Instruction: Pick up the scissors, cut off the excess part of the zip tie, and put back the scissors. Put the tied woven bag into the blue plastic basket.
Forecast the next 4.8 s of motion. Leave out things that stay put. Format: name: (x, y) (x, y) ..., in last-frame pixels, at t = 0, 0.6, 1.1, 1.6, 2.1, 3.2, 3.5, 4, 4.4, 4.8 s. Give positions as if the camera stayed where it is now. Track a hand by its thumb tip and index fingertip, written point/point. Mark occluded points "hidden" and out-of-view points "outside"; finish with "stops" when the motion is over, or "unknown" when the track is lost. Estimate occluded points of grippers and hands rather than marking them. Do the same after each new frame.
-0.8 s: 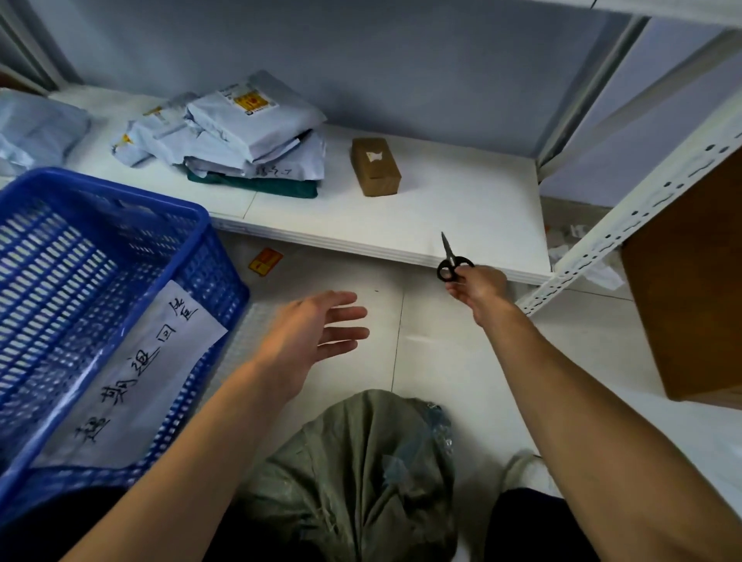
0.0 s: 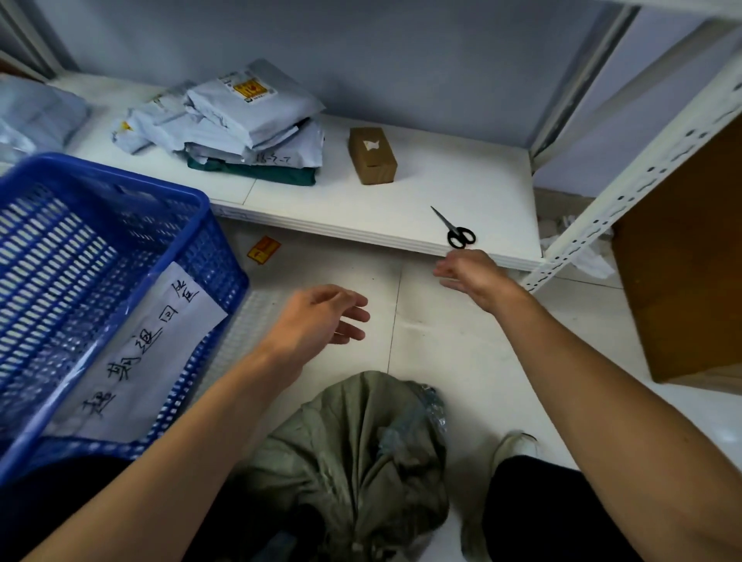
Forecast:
green woven bag: (351, 466) (351, 466) (343, 466) (355, 457) (375, 404) (369, 388) (363, 400) (355, 378) (334, 339) (249, 284)
left hand: (351, 295)/(367, 305) (330, 439)/(343, 450) (324, 511)/(332, 534) (415, 554)/(360, 530) (380, 404)/(367, 407) (331, 332)/(311, 305) (364, 422)/(339, 366) (362, 390)/(346, 362) (298, 297)/(280, 288) outside
right hand: (441, 269)/(438, 267) (388, 526)/(359, 509) (377, 555)/(376, 533) (387, 459)/(378, 469) (420, 387)/(405, 369) (358, 356)/(368, 357) (335, 359)/(348, 363) (324, 345)/(346, 355) (153, 237)/(232, 224) outside

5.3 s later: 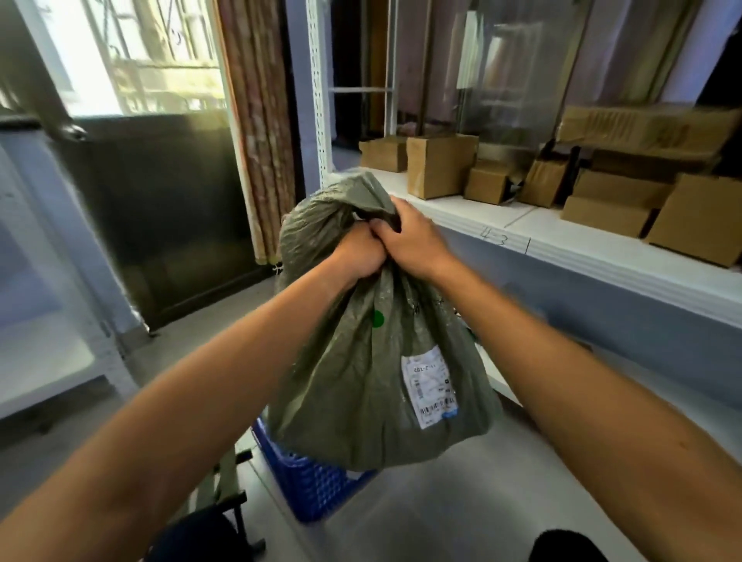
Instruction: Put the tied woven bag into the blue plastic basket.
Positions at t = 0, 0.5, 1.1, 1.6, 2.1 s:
green woven bag: (377, 342) (331, 317) (333, 340) (334, 330) (335, 379)
left hand: (380, 241)/(385, 237) (346, 223)/(341, 224) (345, 278)/(338, 283) (347, 271)/(342, 278) (348, 343)/(350, 351)
right hand: (372, 220)/(379, 203) (351, 240)/(353, 220) (345, 278)/(348, 284) (345, 277)/(343, 277) (348, 347)/(353, 348)

